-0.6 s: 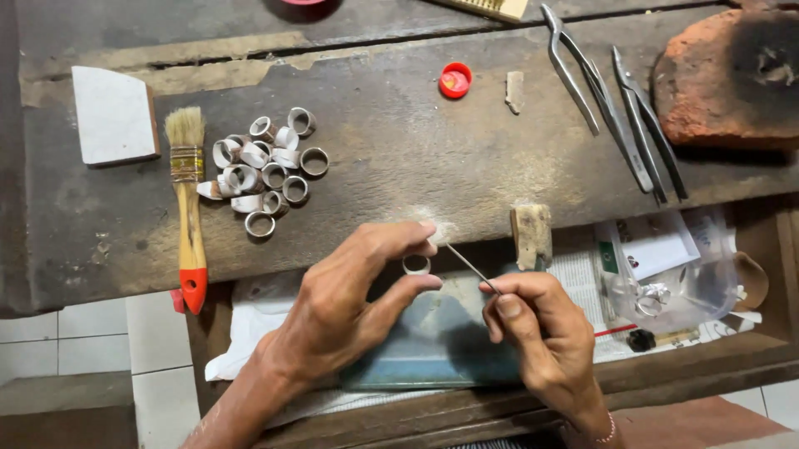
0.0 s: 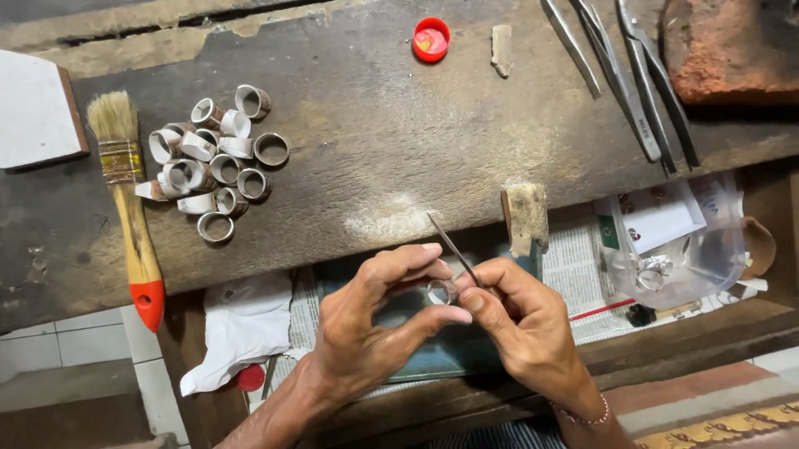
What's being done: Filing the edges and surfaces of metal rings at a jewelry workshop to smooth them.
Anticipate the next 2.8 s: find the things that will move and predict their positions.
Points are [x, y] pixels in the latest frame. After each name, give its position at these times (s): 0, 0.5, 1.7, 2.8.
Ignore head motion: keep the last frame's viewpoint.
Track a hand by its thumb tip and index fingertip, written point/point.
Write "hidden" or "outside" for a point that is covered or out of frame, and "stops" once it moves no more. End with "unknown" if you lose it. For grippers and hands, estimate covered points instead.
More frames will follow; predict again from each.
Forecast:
thin metal needle file: [463, 261] [463, 252] [453, 263] [453, 277]
left hand: [465, 318]/[429, 251] [443, 308]/[440, 266] [451, 308]/[436, 276] [439, 310]/[432, 272]

